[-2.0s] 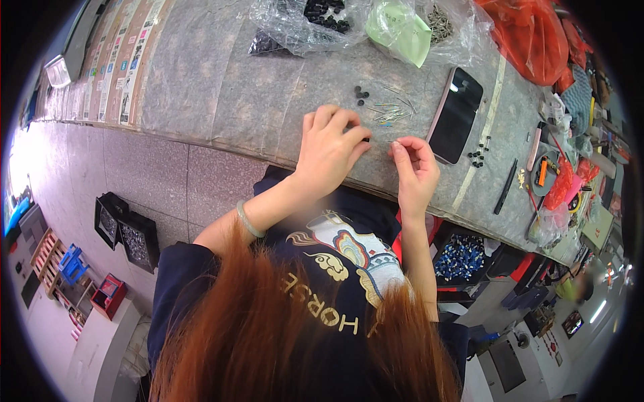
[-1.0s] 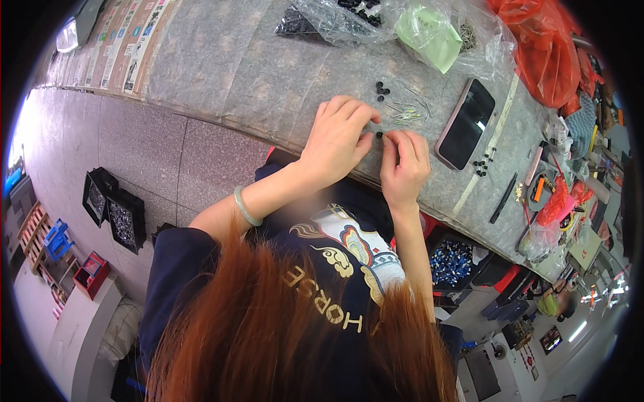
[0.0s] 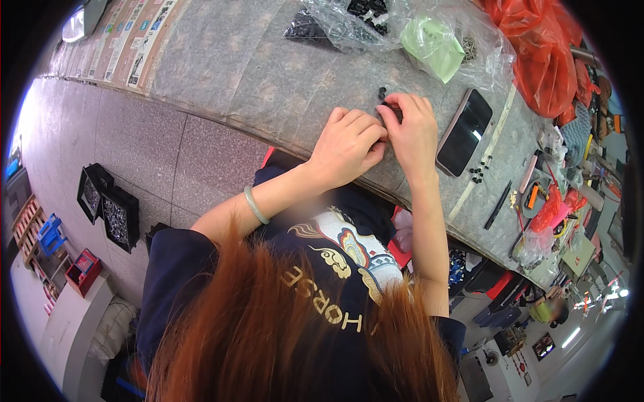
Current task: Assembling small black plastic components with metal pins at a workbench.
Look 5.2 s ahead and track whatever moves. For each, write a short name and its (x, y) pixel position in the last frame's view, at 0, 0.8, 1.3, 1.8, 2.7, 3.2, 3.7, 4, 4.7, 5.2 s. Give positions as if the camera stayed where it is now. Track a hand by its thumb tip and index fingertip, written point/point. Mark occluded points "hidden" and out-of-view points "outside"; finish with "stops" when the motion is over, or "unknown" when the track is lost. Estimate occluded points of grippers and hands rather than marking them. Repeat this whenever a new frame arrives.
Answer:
small black plastic cap: (391, 121) (404, 149) (410, 156) (416, 163) (409, 166) (412, 167) (409, 169) (408, 162) stops
left hand: (378, 145)/(382, 138) (375, 147)/(379, 141) (379, 150)/(385, 144) (394, 164)/(398, 157) (403, 172)/(399, 178) (404, 173)/(400, 179) (401, 174)/(399, 178) (399, 169)/(398, 173) (397, 165)/(393, 159) (394, 165)/(395, 161)
right hand: (389, 107)/(394, 101) (410, 153)/(405, 142) (415, 163)/(411, 150) (421, 170)/(415, 155) (415, 171)/(405, 157) (418, 173)/(410, 157) (410, 175)/(409, 161) (393, 179)/(406, 155) (389, 176)/(406, 154) (393, 172)/(408, 151)

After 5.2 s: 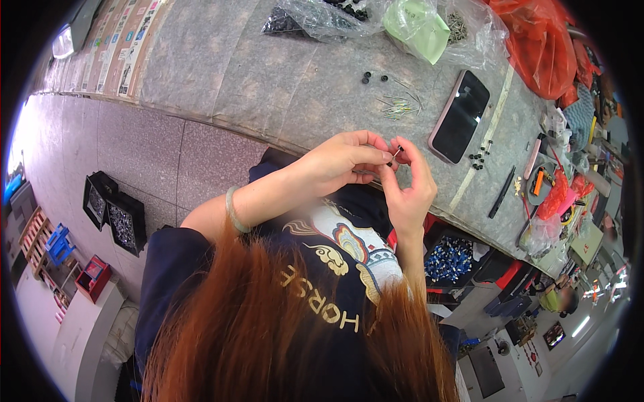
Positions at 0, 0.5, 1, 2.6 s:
small black plastic cap: (401, 149) (400, 148) (400, 147) (379, 143)
left hand: (386, 154)/(387, 150) (385, 151)/(383, 149) (385, 150)/(382, 147) (377, 128)/(382, 125)
right hand: (387, 162)/(400, 139) (386, 161)/(399, 140) (385, 159)/(400, 139) (393, 144)/(385, 142)

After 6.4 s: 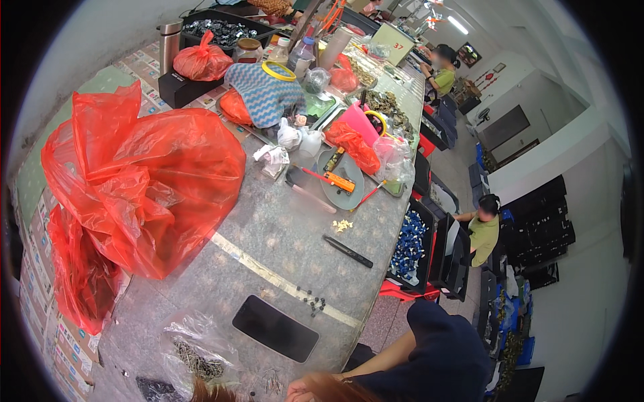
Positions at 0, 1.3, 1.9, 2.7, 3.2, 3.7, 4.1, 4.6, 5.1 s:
right hand: (292, 397)/(293, 396) (274, 397)/(269, 391) (302, 391)/(291, 392) (323, 390)/(310, 385) (326, 388)/(313, 386) (328, 392)/(322, 394) (319, 386)/(313, 388) (308, 387)/(302, 386) (294, 387)/(291, 387)

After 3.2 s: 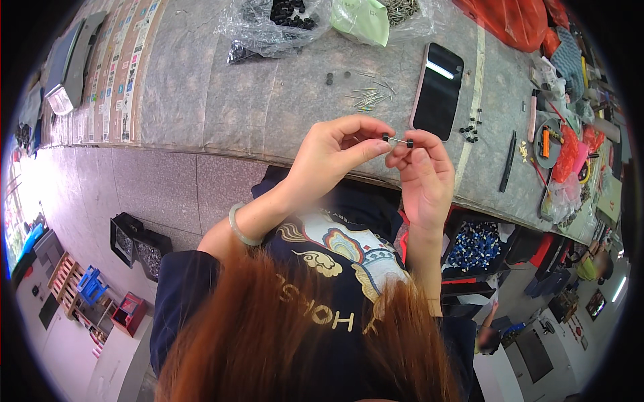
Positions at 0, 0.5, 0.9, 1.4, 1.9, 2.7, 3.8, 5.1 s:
small black plastic cap: (385, 138) (381, 145) (373, 145) (364, 135) hidden hidden (374, 156) hidden
small black plastic cap: (410, 144) (395, 142) (385, 142) (374, 141) hidden hidden (396, 157) hidden
thin metal pin: (397, 141) (390, 149) (382, 147) (369, 138) hidden hidden (384, 157) hidden
left hand: (381, 147)/(388, 133) (376, 152)/(385, 143) (367, 152)/(374, 142) (348, 135)/(354, 118) (363, 123)/(369, 118) (364, 132)/(371, 126) (367, 166)/(372, 149) (361, 157)/(363, 144)
right hand: (413, 152)/(409, 134) (411, 155)/(402, 149) (401, 147)/(393, 142) (379, 142)/(374, 135) (362, 131)/(355, 130) (362, 134)/(353, 137) (406, 160)/(394, 144) (373, 152)/(372, 140)

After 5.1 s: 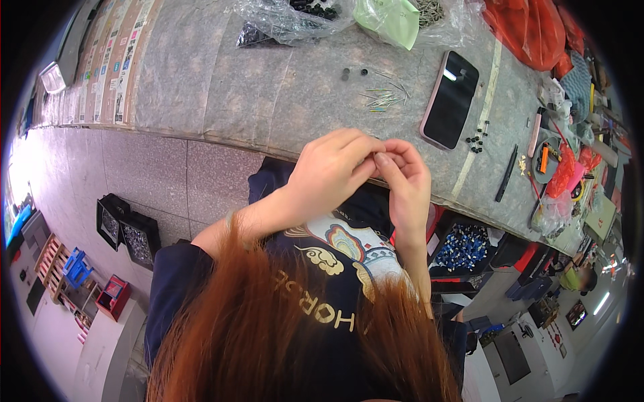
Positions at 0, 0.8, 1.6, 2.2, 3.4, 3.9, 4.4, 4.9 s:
small black plastic cap: hidden hidden hidden hidden (408, 173) (411, 184) (408, 191) (402, 189)
left hand: (372, 159)/(376, 147) (373, 137)/(374, 131) (373, 141)/(377, 136) (373, 138)/(379, 129) (375, 182)/(386, 165) (380, 186)/(386, 167) (380, 188)/(388, 173) (374, 184)/(381, 171)
right hand: (384, 156)/(383, 142) (371, 139)/(363, 139) (370, 141)/(362, 145) (371, 138)/(364, 141) (415, 181)/(410, 161) (418, 188)/(407, 175) (396, 195)/(401, 176) (392, 190)/(397, 177)

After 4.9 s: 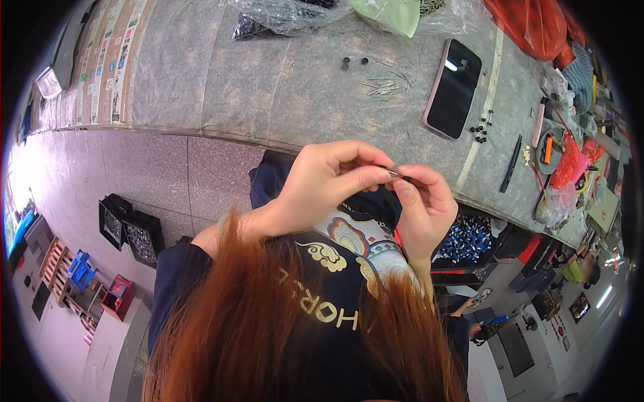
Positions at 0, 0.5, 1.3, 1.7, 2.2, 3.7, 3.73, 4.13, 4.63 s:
small black plastic cap: (406, 179) (403, 161) (403, 165) hidden hidden (393, 162) (390, 163) (396, 163) hidden
thin metal pin: (395, 174) (393, 156) (392, 161) (394, 160) (391, 158) (384, 158) (383, 159) (388, 160) (394, 162)
left hand: (377, 174)/(384, 161) (374, 163)/(376, 151) (378, 165)/(379, 154) (381, 164)/(384, 152) (380, 162)/(380, 150) (375, 147)/(378, 154) (374, 146)/(377, 155) (377, 154)/(378, 162) (381, 162)/(382, 153)
right hand: (397, 179)/(401, 166) (400, 165)/(400, 149) (395, 162)/(400, 164) (399, 152)/(399, 169) (401, 147)/(402, 171) (403, 149)/(393, 168) (406, 150)/(396, 164) (388, 167)/(395, 157) (403, 154)/(400, 164)

